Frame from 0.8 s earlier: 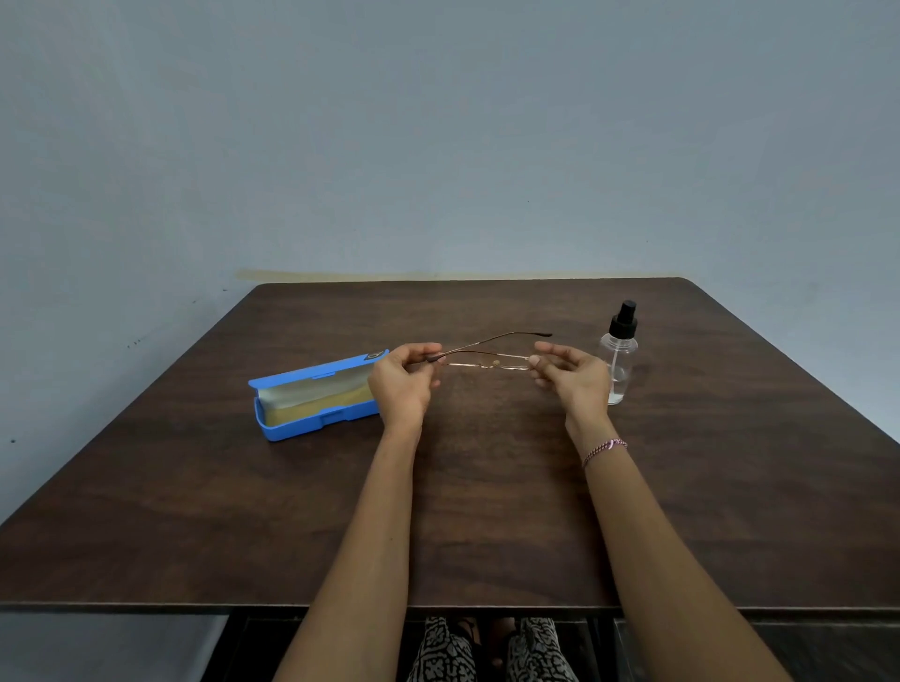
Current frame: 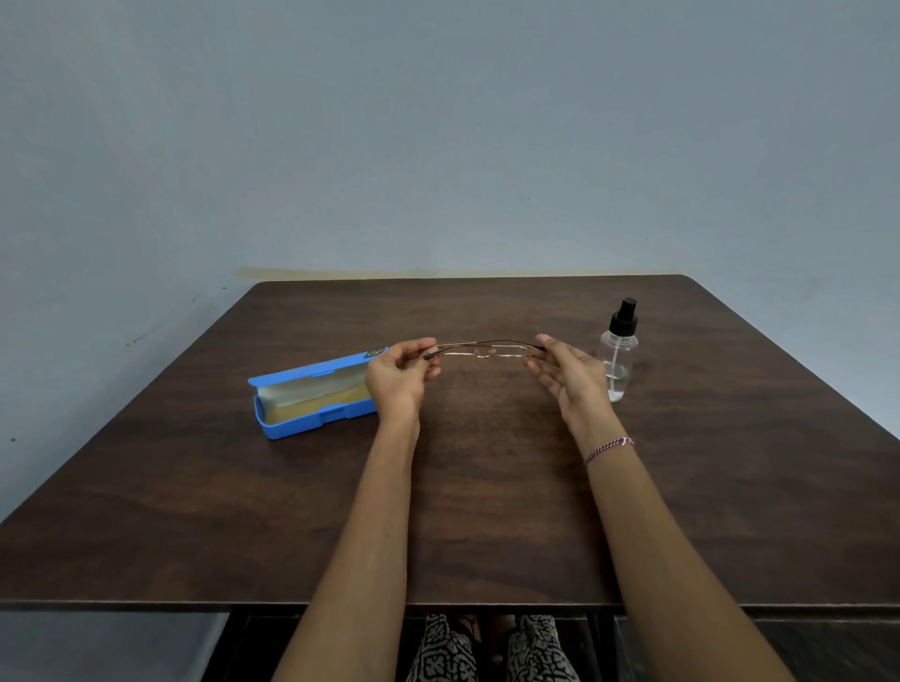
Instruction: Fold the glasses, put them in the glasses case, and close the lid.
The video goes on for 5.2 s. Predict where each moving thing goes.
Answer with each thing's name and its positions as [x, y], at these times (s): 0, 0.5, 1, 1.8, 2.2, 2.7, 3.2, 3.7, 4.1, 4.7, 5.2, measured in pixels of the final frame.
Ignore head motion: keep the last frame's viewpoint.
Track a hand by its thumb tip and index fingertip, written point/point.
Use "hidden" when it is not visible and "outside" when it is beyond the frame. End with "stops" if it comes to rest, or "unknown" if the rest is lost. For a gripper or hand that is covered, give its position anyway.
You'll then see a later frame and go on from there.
metal-framed glasses: [484, 350] [487, 348] [464, 350] [342, 386] [332, 389] [329, 391] [329, 398] [336, 403] [334, 403] [332, 403] hidden
left hand: [428, 355]/[429, 339] [426, 345]/[434, 336] [412, 361]/[405, 344] [288, 395]/[277, 381] [277, 404]/[269, 391] [274, 404]/[265, 393] [272, 401]/[271, 393] [282, 404]/[276, 402] [280, 406]/[271, 403] [312, 393]/[286, 357] [300, 396]/[296, 390]
right hand: [540, 338]/[536, 340] [536, 352]/[532, 349] [509, 354]/[511, 337] [404, 385]/[394, 367] [389, 378]/[373, 369] [384, 378]/[367, 366] [383, 378]/[368, 365] [385, 383]/[377, 372] [384, 376]/[378, 372] [346, 397]/[360, 339] [368, 378]/[370, 370]

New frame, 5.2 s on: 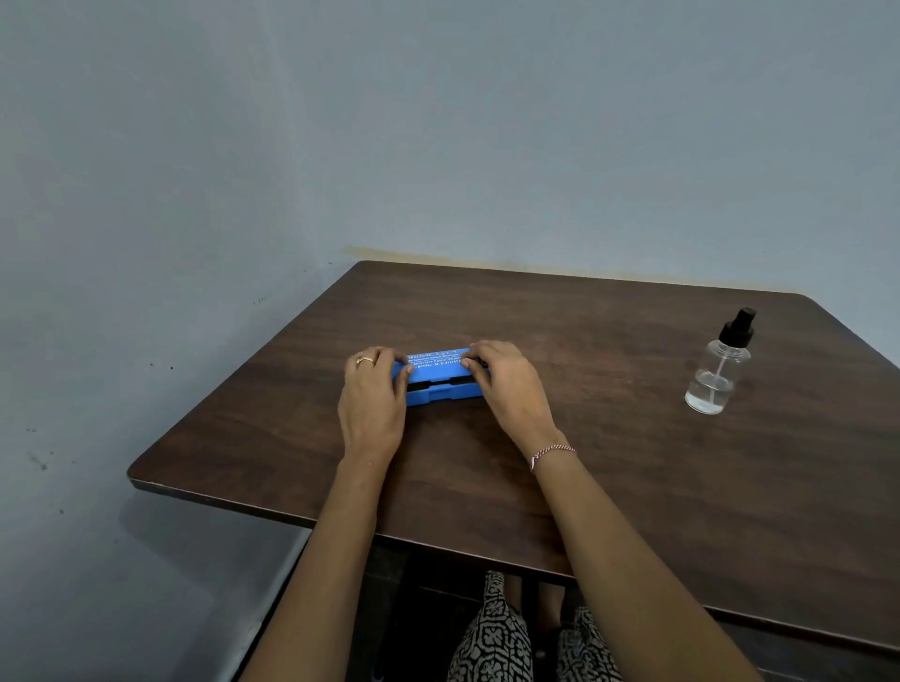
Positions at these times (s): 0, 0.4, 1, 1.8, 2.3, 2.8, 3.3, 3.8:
blue plastic glasses case: [437, 375] [437, 377] [441, 377] [442, 378] [444, 376] [541, 365] [548, 369] [553, 371]
left hand: [406, 363]/[401, 358] [414, 373]/[403, 349] [420, 378]/[402, 352] [419, 383]/[402, 354] [416, 376]/[386, 364] [504, 356]/[476, 345] [507, 358]/[474, 348] [658, 305]/[628, 283]
right hand: [467, 356]/[467, 348] [467, 367]/[491, 330] [470, 370]/[497, 338] [468, 377]/[497, 340] [484, 372]/[509, 346] [585, 366]/[610, 344] [593, 367]/[621, 348] [754, 311]/[770, 276]

